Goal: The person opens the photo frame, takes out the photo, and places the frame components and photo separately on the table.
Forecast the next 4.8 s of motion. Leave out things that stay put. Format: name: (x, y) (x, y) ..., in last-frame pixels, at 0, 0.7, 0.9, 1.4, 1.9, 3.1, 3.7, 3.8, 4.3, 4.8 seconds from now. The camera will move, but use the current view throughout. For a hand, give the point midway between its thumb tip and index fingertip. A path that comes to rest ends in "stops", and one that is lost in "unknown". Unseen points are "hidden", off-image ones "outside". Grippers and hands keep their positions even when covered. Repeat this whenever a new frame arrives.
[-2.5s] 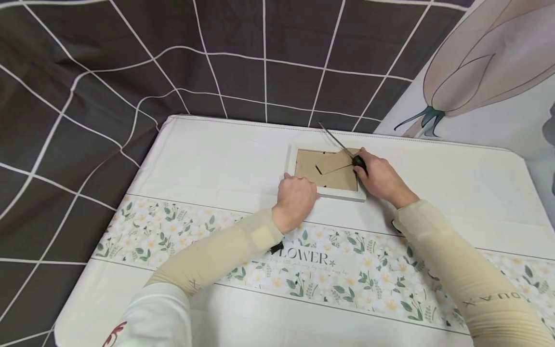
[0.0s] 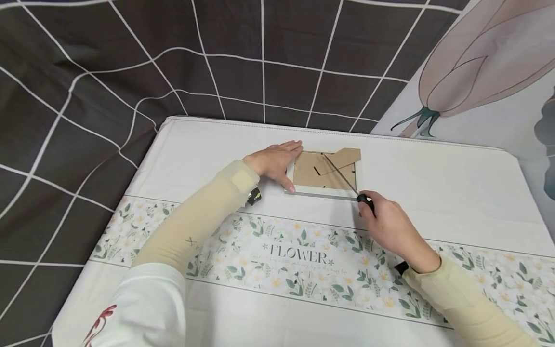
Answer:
right hand: (365, 196) (365, 203) (362, 204) (361, 204) (356, 199) stops

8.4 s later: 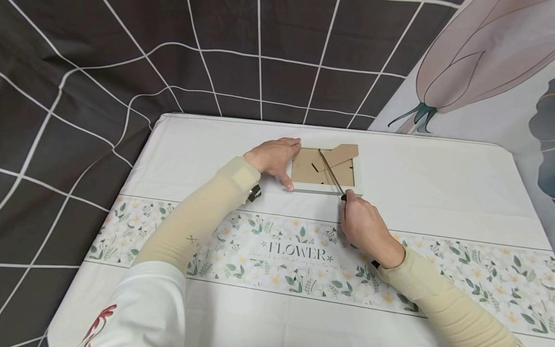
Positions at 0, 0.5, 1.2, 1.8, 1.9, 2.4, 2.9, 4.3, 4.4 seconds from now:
black-handled screwdriver: (343, 193) (343, 192) (341, 193) (342, 194) (341, 194) (342, 194) (342, 194) (340, 178) (341, 180)
right hand: (350, 200) (350, 200) (349, 201) (349, 200) (349, 200) (349, 199) (349, 199) (349, 181) (349, 182)

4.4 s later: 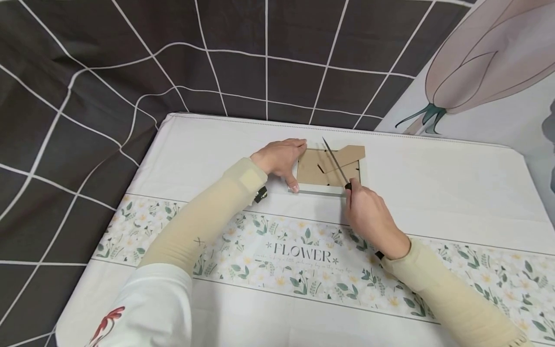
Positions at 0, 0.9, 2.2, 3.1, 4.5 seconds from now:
black-handled screwdriver: (347, 181) (352, 193) stops
right hand: (356, 184) (360, 197) stops

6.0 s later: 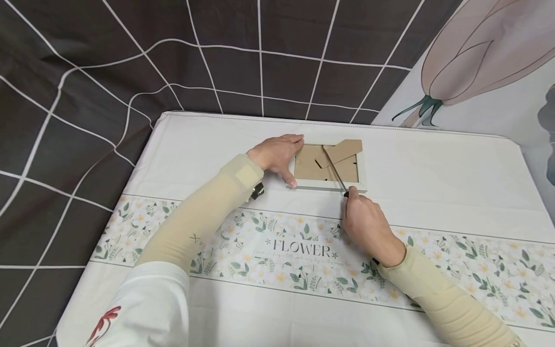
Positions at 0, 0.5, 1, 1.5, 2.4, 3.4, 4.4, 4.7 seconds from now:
black-handled screwdriver: (345, 190) (345, 190) (345, 190) (345, 190) (338, 173) (347, 190) stops
right hand: (352, 201) (352, 200) (351, 200) (352, 200) (346, 181) (357, 192) stops

